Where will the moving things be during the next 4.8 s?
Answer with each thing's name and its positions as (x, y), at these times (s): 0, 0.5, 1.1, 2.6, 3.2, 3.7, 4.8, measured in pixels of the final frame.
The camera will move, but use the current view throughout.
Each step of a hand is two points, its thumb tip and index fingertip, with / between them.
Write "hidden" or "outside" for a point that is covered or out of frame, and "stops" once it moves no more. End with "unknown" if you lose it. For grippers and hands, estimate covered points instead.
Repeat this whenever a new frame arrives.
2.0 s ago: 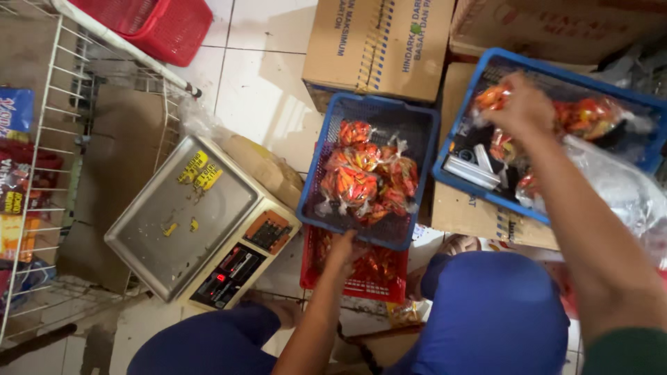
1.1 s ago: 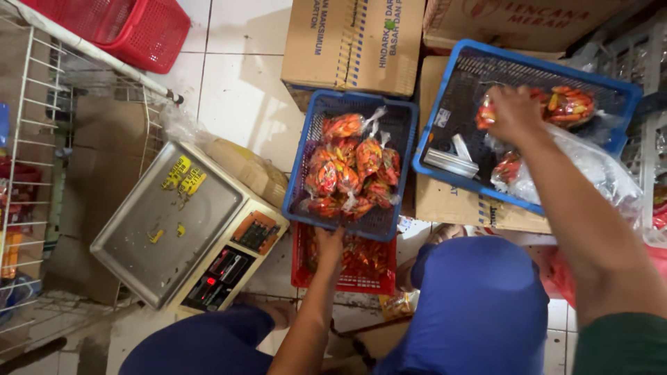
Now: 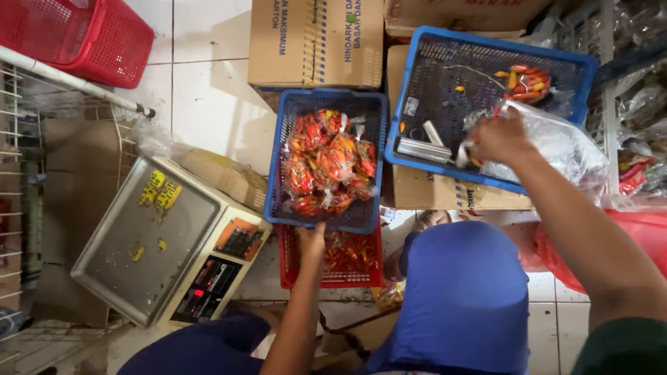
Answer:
small blue plastic basket: (326, 159) (328, 158) (330, 167) (299, 237) (244, 285) (262, 135) (306, 170)
tied bag of chilies: (474, 148) (514, 81) (301, 178) (302, 179) hidden hidden hidden
tied bag of chilies: (527, 83) (487, 83) (294, 214) (303, 209) hidden hidden hidden
left hand: (322, 220)/(298, 214) (322, 222)/(307, 212) (332, 223)/(318, 214) (346, 222)/(329, 219) (338, 225)/(315, 216) (339, 222)/(334, 208) (294, 283)/(288, 268)
right hand: (478, 152)/(473, 143) (504, 84)/(518, 80) (451, 96)/(447, 87) (368, 230)/(355, 231) (381, 214)/(375, 215) (380, 95)/(373, 91) (460, 150)/(462, 141)

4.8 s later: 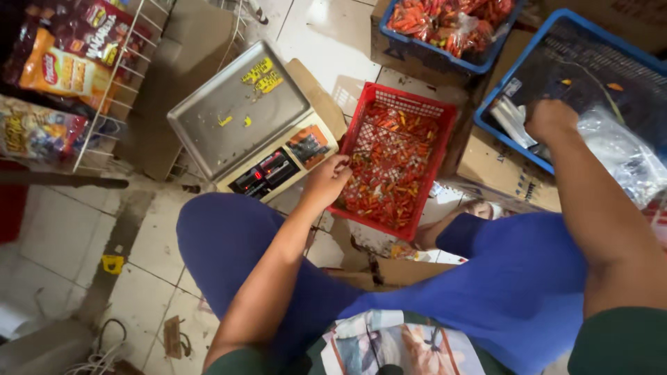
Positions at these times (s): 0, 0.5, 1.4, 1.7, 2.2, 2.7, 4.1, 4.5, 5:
clear plastic bag: hidden (441, 157) (416, 160) (413, 157) (404, 141) (373, 154) (387, 182) (372, 180) (378, 154)
left hand: (349, 172)/(346, 161) (387, 162)/(381, 146) (385, 170)/(387, 168) (382, 174)/(382, 169) (362, 145)/(361, 142) (360, 144)/(365, 140) (381, 162)/(390, 161) (376, 157)/(371, 144) (356, 144)/(360, 140)
right hand: (531, 122)/(535, 117) (452, 148)/(444, 126) (446, 130)/(444, 126) (459, 117)/(458, 115) (456, 130)/(474, 100) (384, 132)/(386, 129) (382, 136)/(392, 149) (377, 148)/(381, 146) (391, 138)/(397, 139)

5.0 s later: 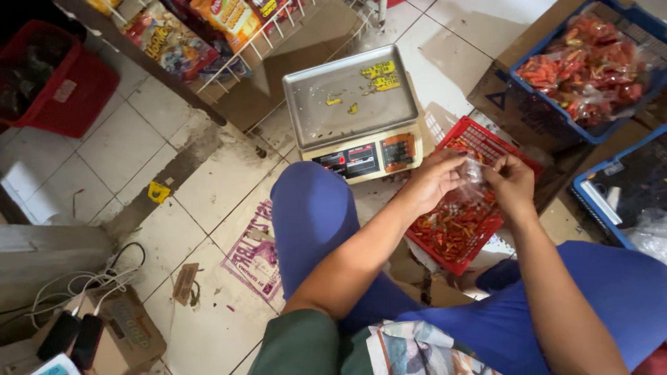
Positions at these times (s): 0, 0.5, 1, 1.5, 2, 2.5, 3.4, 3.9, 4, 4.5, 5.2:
red plastic basket: (469, 198) (469, 198) (469, 198) (466, 191) (475, 194) (475, 200) (472, 184) (503, 162) (506, 160) (515, 160) (515, 164)
clear plastic bag: (471, 179) (463, 179) (464, 171) (417, 178) (409, 174) (408, 181) hidden hidden hidden hidden hidden
left hand: (462, 161)/(463, 159) (450, 164)/(450, 157) (457, 187)/(457, 173) (418, 185)/(414, 172) (415, 175)/(410, 168) (413, 183)/(411, 179) (412, 188)/(407, 185) (418, 187)/(415, 187) (418, 185)/(414, 186) (420, 181)/(415, 178) (415, 180)/(411, 175)
right hand: (486, 171)/(493, 173) (487, 173)/(484, 159) (469, 172)/(464, 158) (481, 216)/(511, 216) (494, 214)/(496, 220) (497, 224)/(499, 228) (512, 224)/(513, 225) (548, 219)/(552, 223) (549, 218)/(553, 223) (552, 215)/(556, 217) (544, 215)/(550, 220)

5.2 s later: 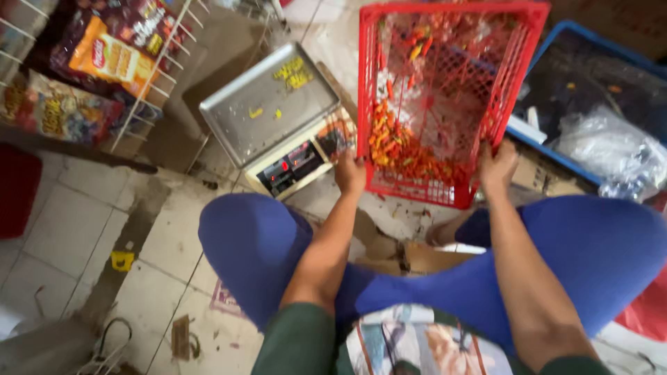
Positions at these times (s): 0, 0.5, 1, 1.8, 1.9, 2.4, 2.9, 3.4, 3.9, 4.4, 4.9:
red plastic basket: (443, 102) (436, 102) (438, 110) (435, 117) (433, 118) (432, 116) (434, 121) stops
clear plastic bag: hidden hidden hidden (367, 161) (368, 164) (353, 159) (355, 155) (355, 153) (357, 161) stops
right hand: (484, 140)/(492, 143) (480, 137)/(487, 138) (474, 148)/(480, 156) (462, 149)/(467, 153) (460, 149)/(466, 151) (462, 152)/(493, 140) (413, 89)/(422, 67) (415, 96)/(417, 88) (377, 153)/(375, 127) (383, 164)/(378, 143) (384, 159)/(376, 151)

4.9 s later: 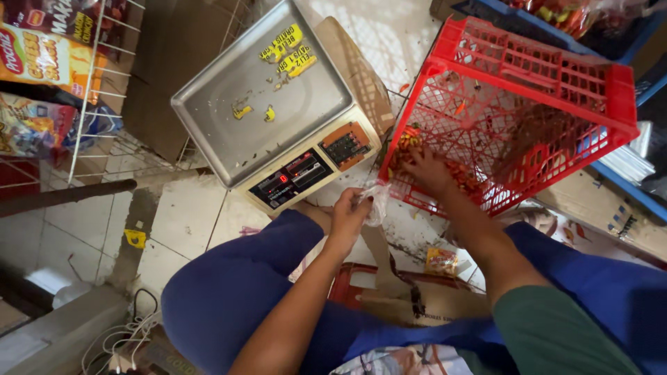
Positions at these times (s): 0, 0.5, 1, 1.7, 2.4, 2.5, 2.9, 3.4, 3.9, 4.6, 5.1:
clear plastic bag: (375, 202) (389, 194) (423, 170) (446, 160) (439, 158) (442, 155) (451, 181) (449, 177) (449, 177) (427, 181) (387, 187)
handful of chilies: hidden (436, 161) (482, 162) (481, 174) (460, 182) (459, 175) (472, 166) (459, 168) (457, 174) (416, 182) (388, 187)
left hand: (370, 201)/(368, 196) (385, 190)/(380, 179) (424, 169)/(417, 155) (455, 154)/(453, 143) (447, 146)/(449, 144) (447, 146)/(450, 139) (451, 173)/(457, 161) (437, 165)/(437, 156) (441, 164)/(441, 158) (422, 170)/(422, 165) (373, 183)/(375, 180)
right hand: (413, 175)/(405, 164) (429, 162)/(429, 151) (491, 148)/(485, 137) (471, 152)/(463, 157) (450, 175)/(442, 157) (449, 172)/(443, 160) (463, 146)/(459, 144) (452, 168)/(442, 155) (456, 160)/(450, 162) (441, 171)/(436, 159) (423, 182)/(452, 166)

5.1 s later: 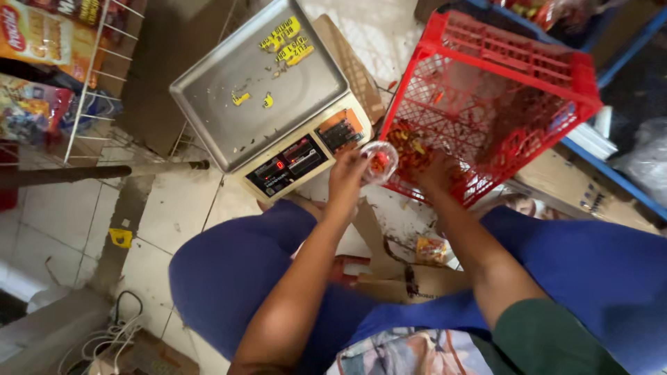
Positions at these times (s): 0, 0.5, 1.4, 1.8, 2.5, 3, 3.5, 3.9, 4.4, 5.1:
clear plastic bag: (378, 162) (379, 166) (413, 147) (440, 138) (442, 141) (436, 149) (413, 163) (387, 153) (265, 88) (265, 88)
handful of chilies: hidden hidden (461, 143) (449, 149) (432, 147) hidden hidden hidden hidden hidden
left hand: (365, 159)/(367, 157) (367, 157)/(370, 155) (404, 150)/(403, 144) (424, 138)/(426, 132) (429, 142)/(430, 126) (428, 156)/(434, 143) (389, 164)/(390, 155) (359, 156)/(364, 151) (322, 148)/(306, 133) (373, 205)/(365, 191)
right hand: (411, 170)/(437, 153) (409, 144)/(425, 139) (456, 136)/(452, 126) (434, 147)/(432, 137) (441, 144)/(430, 133) (435, 152)/(445, 135) (414, 165)/(421, 161) (383, 165)/(391, 157) (324, 119)/(319, 112) (411, 174)/(406, 157)

